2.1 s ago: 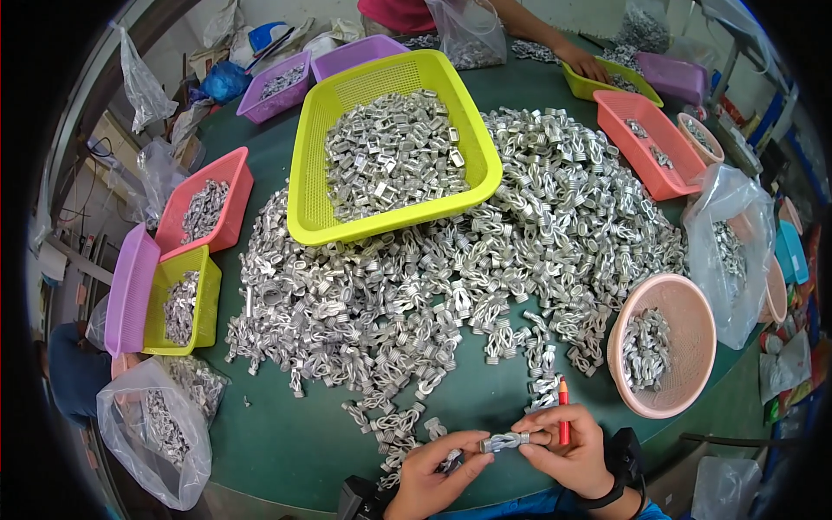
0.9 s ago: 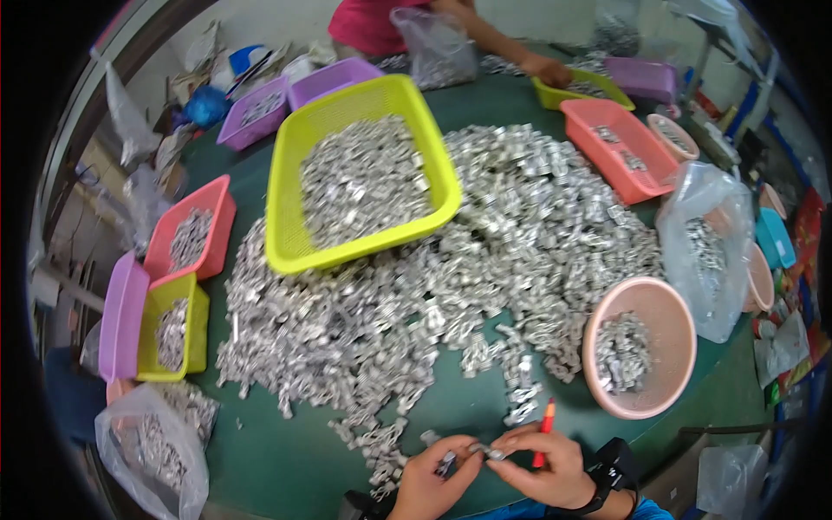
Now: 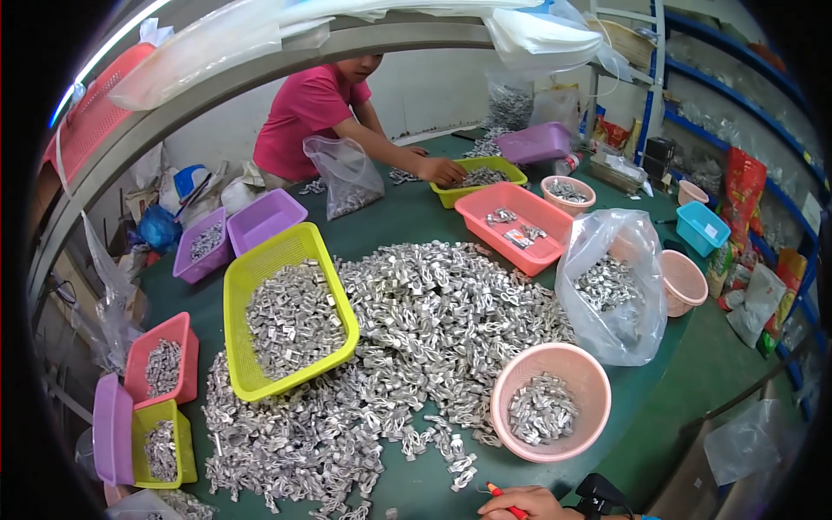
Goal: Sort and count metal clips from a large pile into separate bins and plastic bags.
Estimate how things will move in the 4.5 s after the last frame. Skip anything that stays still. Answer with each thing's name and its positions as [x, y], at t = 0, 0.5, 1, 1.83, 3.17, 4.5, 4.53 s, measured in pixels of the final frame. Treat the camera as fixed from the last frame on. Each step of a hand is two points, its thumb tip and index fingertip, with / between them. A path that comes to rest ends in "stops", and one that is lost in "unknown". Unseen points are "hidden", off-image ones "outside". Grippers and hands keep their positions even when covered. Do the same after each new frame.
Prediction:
red pencil: [507, 502] [559, 482] [631, 277] hidden [444, 499] [384, 494] [384, 494]
left hand: outside outside/[406, 499] outside/[384, 515] outside outside/[389, 518] [438, 429]/[437, 411] [439, 421]/[438, 404]
right hand: [493, 514]/[483, 511] [551, 490]/[542, 484] [628, 294]/[626, 283] [524, 506]/[509, 505] outside/[445, 506] [562, 448]/[563, 451] [559, 451]/[560, 454]

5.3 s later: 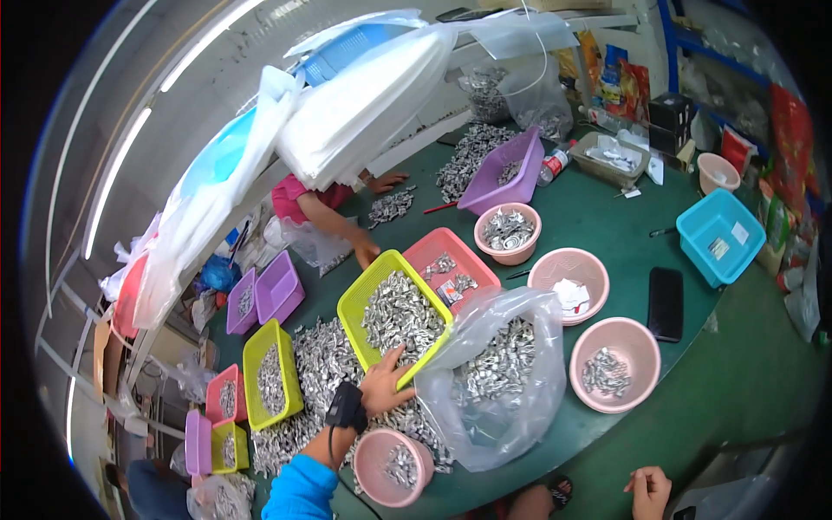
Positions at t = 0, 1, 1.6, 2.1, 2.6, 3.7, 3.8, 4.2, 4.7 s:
yellow-green plastic basket: [395, 318] [389, 315] [395, 316] [410, 325] [411, 322] [585, 394] [573, 410] [541, 408] [530, 372]
clear plastic bag of metal clips: [493, 377] [493, 377] [472, 362] [436, 371] [436, 371] [436, 371] [457, 377] [441, 343] [469, 359]
left hand: [412, 392]/[411, 364] [416, 391]/[425, 362] [462, 402]/[455, 391] [400, 380]/[406, 390] [400, 386]/[405, 388] [448, 424]/[438, 418] [448, 393]/[418, 379] [419, 333]/[421, 343] [456, 422]/[465, 429]
right hand: [640, 473]/[636, 476] [597, 405]/[599, 392] [483, 323]/[486, 323] [451, 316]/[445, 311] [461, 308]/[444, 297] [675, 367]/[665, 385] [663, 382]/[651, 398] [593, 369]/[589, 374] [549, 315]/[564, 332]

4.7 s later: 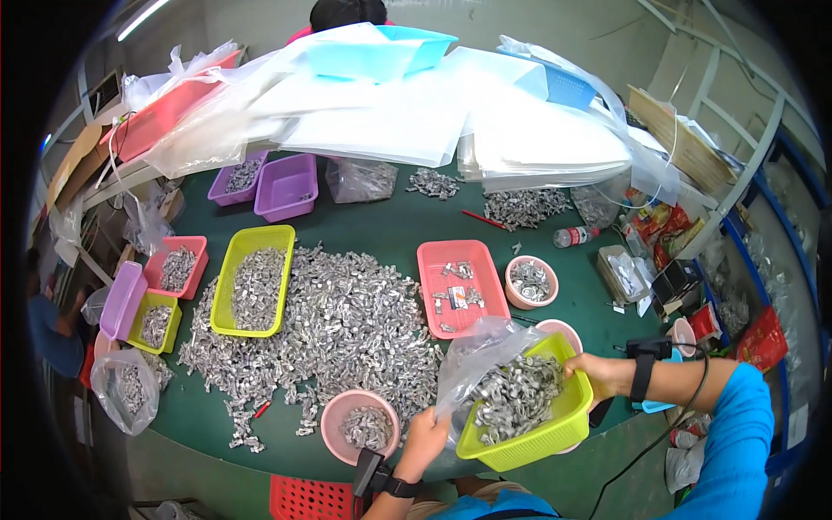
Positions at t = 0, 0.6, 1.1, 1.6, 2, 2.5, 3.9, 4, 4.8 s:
yellow-green plastic basket: [525, 403] [529, 389] [537, 398] [578, 402] [638, 337] [588, 301] [586, 304] [586, 304] [437, 426]
left hand: [448, 413]/[446, 420] [503, 451]/[482, 410] [513, 440]/[504, 446] [543, 487]/[548, 460] [408, 437]/[404, 423] [413, 432]/[403, 419] [342, 370]/[336, 356] [322, 407]/[313, 395] outside/[393, 498]
right hand: [564, 377]/[556, 388] [563, 356]/[561, 378] [562, 343]/[557, 366] [620, 359]/[604, 372] [655, 365]/[645, 357] [601, 327]/[591, 321] [601, 345]/[587, 357] [592, 333]/[579, 344] [501, 500]/[489, 505]

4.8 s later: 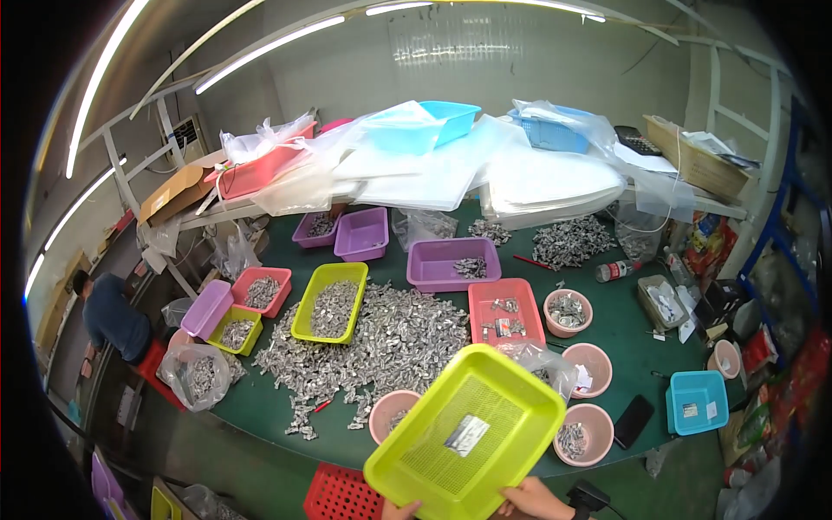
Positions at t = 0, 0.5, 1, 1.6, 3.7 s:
yellow-green plastic basket: [465, 435] [322, 442] [311, 470] [313, 462] [316, 445]
purple plastic basket: [454, 263] [454, 263] [440, 268] [437, 264] [417, 286]
left hand: [418, 503]/[409, 481] [319, 519]/[309, 513] outside outside [326, 517]/[322, 519]
right hand: [501, 490]/[493, 498] [466, 304]/[466, 291] [455, 292]/[454, 289] [466, 283]/[459, 280] [443, 291]/[441, 283]

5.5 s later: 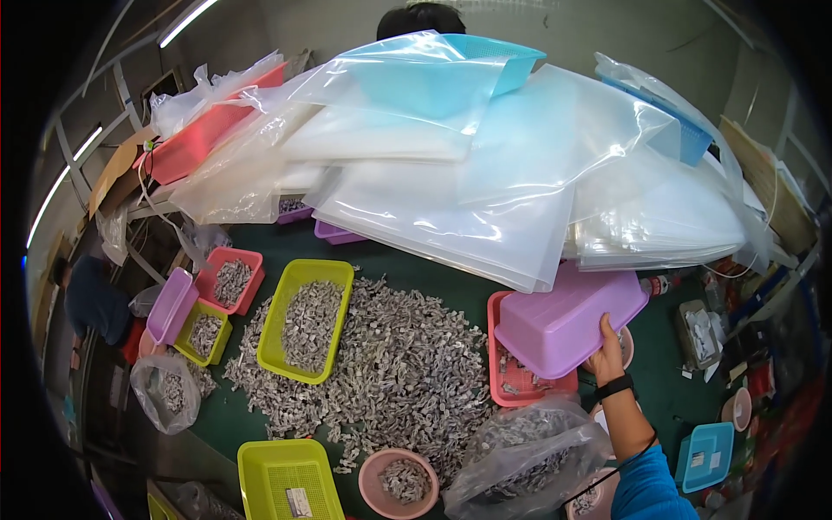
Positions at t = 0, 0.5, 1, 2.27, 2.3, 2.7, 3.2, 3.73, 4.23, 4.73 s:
yellow-green plastic basket: hidden [288, 488] [285, 487] outside outside outside outside hidden hidden hidden
purple plastic basket: [571, 316] [639, 342] [610, 339] outside outside outside outside hidden hidden hidden
right hand: [604, 314]/[595, 307] [649, 363]/[647, 348] [618, 404]/[611, 397] outside outside outside outside outside outside/[466, 512] outside

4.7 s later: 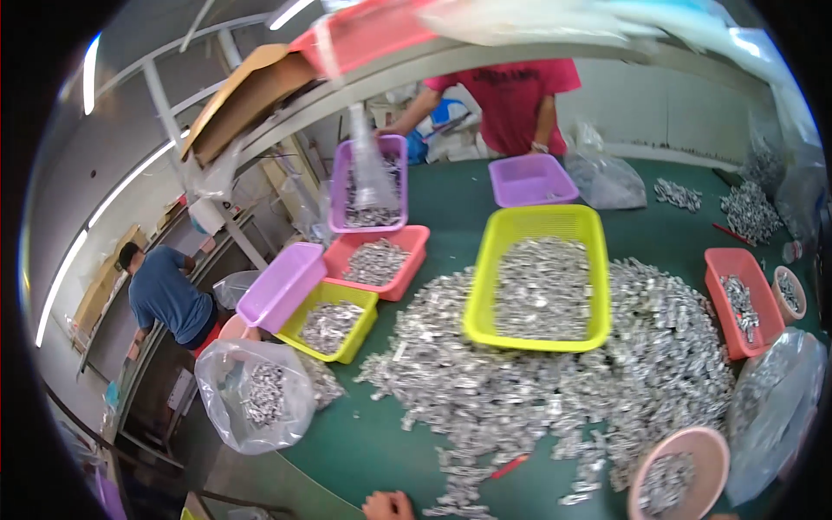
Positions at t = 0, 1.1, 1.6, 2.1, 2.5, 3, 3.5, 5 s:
left hand: [400, 498]/[395, 501] [407, 514]/outside stops

